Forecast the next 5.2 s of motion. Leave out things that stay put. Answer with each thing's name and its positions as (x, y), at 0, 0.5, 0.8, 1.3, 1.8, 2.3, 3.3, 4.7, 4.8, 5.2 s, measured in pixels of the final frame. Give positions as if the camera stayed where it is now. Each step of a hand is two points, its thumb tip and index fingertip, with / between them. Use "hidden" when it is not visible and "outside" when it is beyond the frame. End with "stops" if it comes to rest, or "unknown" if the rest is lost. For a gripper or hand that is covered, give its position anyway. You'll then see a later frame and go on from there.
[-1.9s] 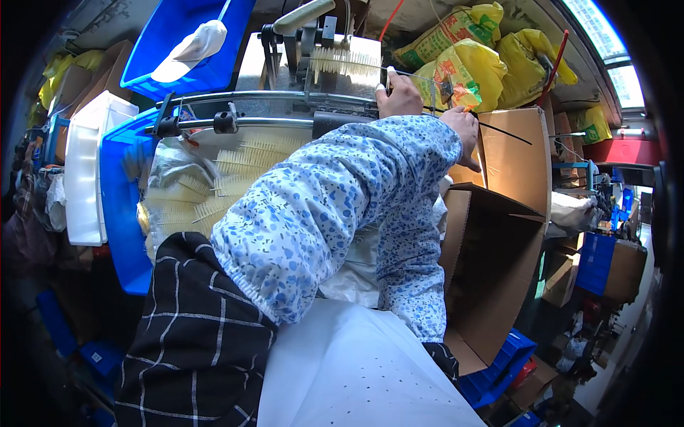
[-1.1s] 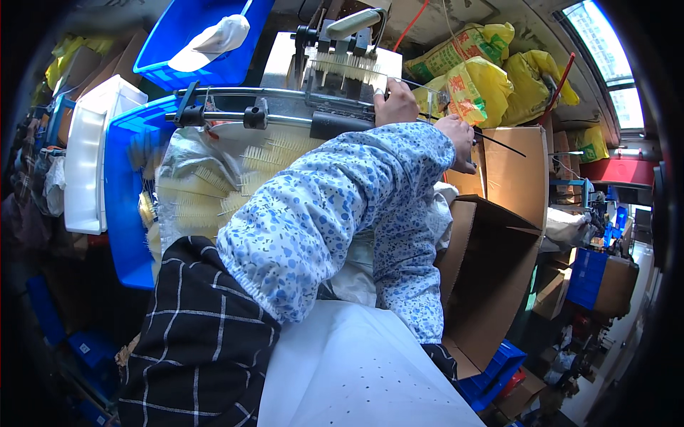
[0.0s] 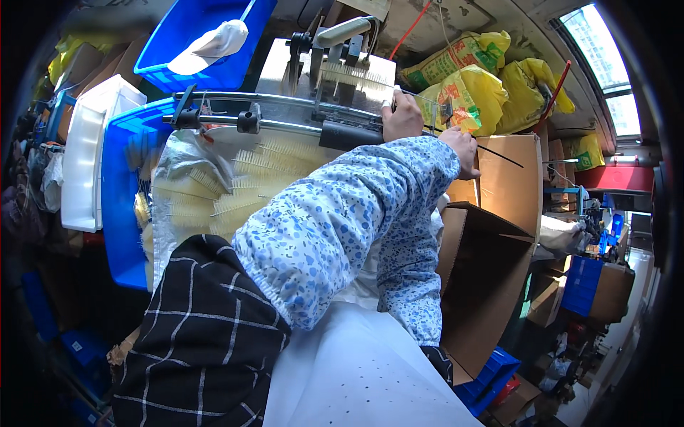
cream bottle brush with wire handle: (369, 78) (377, 82) (386, 87) (391, 85) (475, 163) (428, 211) (414, 209) (401, 221) (399, 218) (395, 219)
sliding machine carriage with black grip: (353, 135) (361, 138) (373, 141) (383, 148) stops
left hand: (478, 176)/(465, 146) (482, 179)/(471, 149) (486, 186)/(478, 158) (329, 294)/(356, 270) (227, 322)/(249, 295) (240, 304)/(261, 280) (287, 304)/(296, 294) (297, 277)/(278, 309) (294, 275)/(279, 307) (297, 272)/(282, 303)
right hand: (386, 105)/(396, 92) (396, 108)/(406, 94) (404, 111)/(415, 98) (431, 103)/(427, 95) (464, 205)/(449, 198) (410, 253)/(393, 246) (341, 262)/(352, 257) (441, 176)/(429, 177) (436, 162)/(423, 163) (480, 207)/(474, 198)

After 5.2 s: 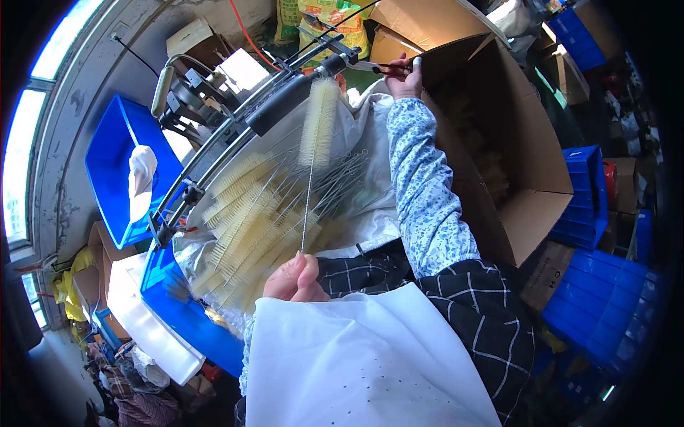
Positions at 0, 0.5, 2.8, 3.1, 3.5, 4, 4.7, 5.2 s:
cream bottle brush with wire handle: (316, 141) (332, 140) (305, 130) (306, 130) (307, 132) (308, 129) hidden hidden
cream bottle brush with wire handle: hidden hidden hidden hidden hidden hidden (210, 281) (187, 378)
small metal scissors: (376, 68) (370, 67) (332, 71) (328, 73) (330, 72) (342, 78) (357, 87) (357, 87)
left hand: (292, 251)/(298, 283) (320, 235)/(329, 259) (316, 223)/(328, 243) (316, 223)/(329, 243) (316, 223)/(329, 244) (349, 237)/(370, 245) (228, 301)/(216, 298) (155, 395)/(159, 398)
right hand: (417, 57)/(404, 56) (354, 71)/(349, 72) (336, 71)/(329, 66) (335, 77)/(330, 70) (336, 74)/(332, 67) (408, 75)/(399, 72) (313, 247)/(275, 214) (277, 234)/(237, 214)

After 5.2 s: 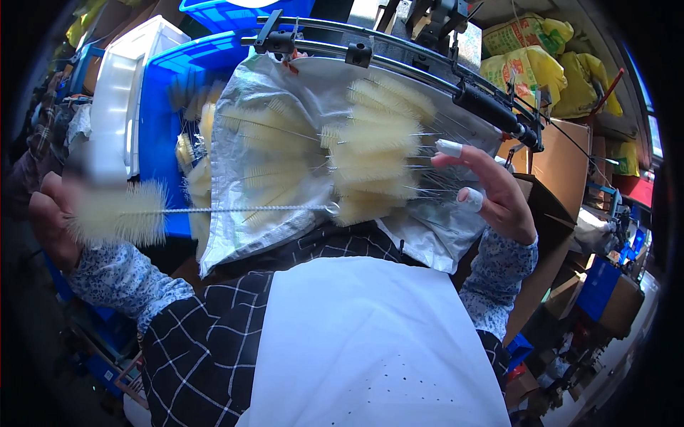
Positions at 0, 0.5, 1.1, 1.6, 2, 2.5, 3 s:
cream bottle brush with wire handle: (144, 212) (420, 138) (474, 54) (471, 49) (489, 57) (473, 46) (453, 32)
cream bottle brush with wire handle: hidden hidden (274, 132) (273, 122) (246, 112) (215, 104) (197, 103)
sliding machine carriage with black grip: (486, 108) (486, 108) (481, 111) (480, 109) (477, 112) (463, 101) (440, 88)
left hand: (76, 198)/(77, 205) (304, 120)/(302, 77) (238, 115)/(236, 110) (226, 105)/(224, 91) (182, 107)/(177, 86) (142, 111)/(141, 87) (124, 121)/(122, 96)
right hand: (453, 201)/(445, 147) (444, 150)/(439, 122) (487, 65)/(479, 48) (481, 52)/(470, 37) (502, 78)/(519, 62) (494, 72)/(501, 63) (475, 58)/(481, 51)

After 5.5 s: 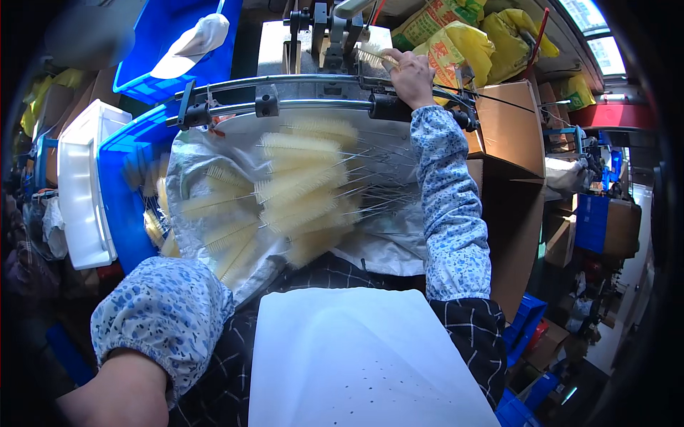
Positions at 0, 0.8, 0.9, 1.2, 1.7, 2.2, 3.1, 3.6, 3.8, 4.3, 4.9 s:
cream bottle brush with wire handle: (377, 59) (377, 49) (377, 48) (373, 49) (365, 48) (365, 53) (368, 54) (364, 49) (364, 47) (391, 54) (376, 51)
sliding machine carriage with black grip: (404, 108) (400, 108) (399, 107) (394, 108) (387, 107) (387, 108) (393, 109) (392, 109) (392, 108) (397, 111) (381, 107)
right hand: (385, 63)/(384, 53) (382, 53)/(377, 45) (382, 53)/(377, 45) (379, 53)/(374, 44) (379, 52)/(370, 44) (373, 57)/(369, 52) (373, 56)/(368, 55) (372, 54)/(366, 47) (377, 52)/(368, 46) (414, 75)/(431, 56) (400, 68)/(407, 56)

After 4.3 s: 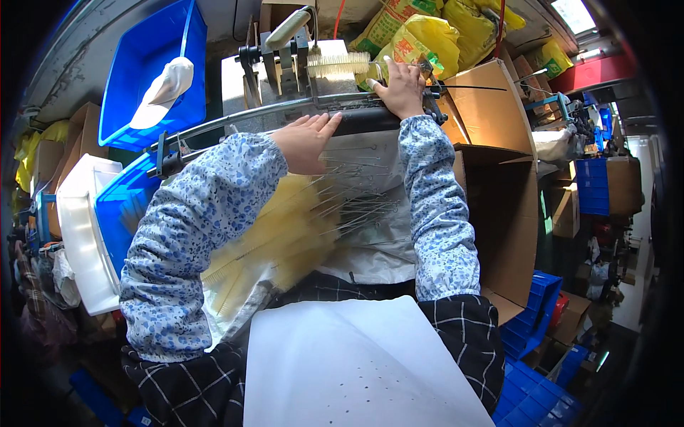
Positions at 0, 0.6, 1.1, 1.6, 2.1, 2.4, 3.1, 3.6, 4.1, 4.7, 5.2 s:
cream bottle brush with wire handle: (348, 65) (332, 66) (304, 65) (290, 67) (358, 61) (359, 65) (402, 44) hidden hidden hidden hidden
cream bottle brush with wire handle: hidden hidden (213, 238) (211, 233) (114, 247) (158, 248) (199, 270) (313, 191) (337, 71) (338, 70) (334, 63)
cream bottle brush with wire handle: hidden hidden hidden hidden hidden hidden hidden hidden (234, 282) (217, 264) (159, 256)
sliding machine carriage with black grip: (364, 121) (349, 120) (322, 121) (298, 127) (369, 117) stops
left hand: (318, 165)/(338, 113) (270, 166)/(283, 119) (191, 254)/(170, 231) (195, 241)/(188, 229) (88, 277)/(79, 260) (111, 264)/(102, 243) (146, 276)/(130, 251) (275, 217)/(266, 197) (239, 299)/(220, 272) (210, 276)/(200, 266) (129, 279)/(119, 264)
right hand: (375, 81)/(389, 58) (358, 78)/(364, 64) (335, 77)/(338, 65) (315, 80)/(321, 68) (399, 60)/(399, 50) (402, 67)/(399, 63) (439, 52)/(439, 54) (337, 202)/(312, 175) (353, 77)/(345, 66) (346, 76)/(341, 67) (355, 67)/(344, 56)

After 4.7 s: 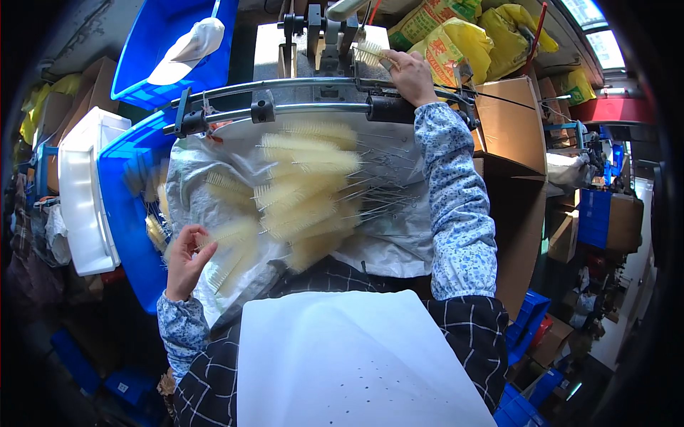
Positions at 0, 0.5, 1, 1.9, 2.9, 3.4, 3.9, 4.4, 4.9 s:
cream bottle brush with wire handle: (377, 57) (374, 49) (393, 53) (322, 44) (404, 52) hidden hidden hidden hidden
cream bottle brush with wire handle: (224, 236) (164, 221) (156, 211) (123, 235) (201, 203) (352, 203) (375, 55) (376, 55) (367, 49)
cream bottle brush with wire handle: hidden hidden (211, 206) (211, 206) (211, 206) (211, 206) (213, 217) (201, 220) (161, 230)
sliding machine carriage with black grip: (401, 110) (400, 111) (398, 111) (323, 106) (403, 111) (403, 111) (401, 110) stops
left hand: (215, 248)/(206, 236) (129, 244)/(119, 226) (104, 246)/(98, 226) (77, 274)/(74, 253) (122, 215)/(120, 179) (333, 228)/(330, 206) (206, 227)/(196, 205) (177, 229)/(170, 215) (120, 241)/(112, 223)
right hand: (386, 64)/(381, 54) (395, 57)/(386, 44) (413, 72)/(422, 57) (347, 65)/(354, 51) (445, 63)/(442, 57) (371, 209)/(355, 174) (390, 66)/(384, 54) (387, 65)/(384, 54) (382, 53)/(370, 46)

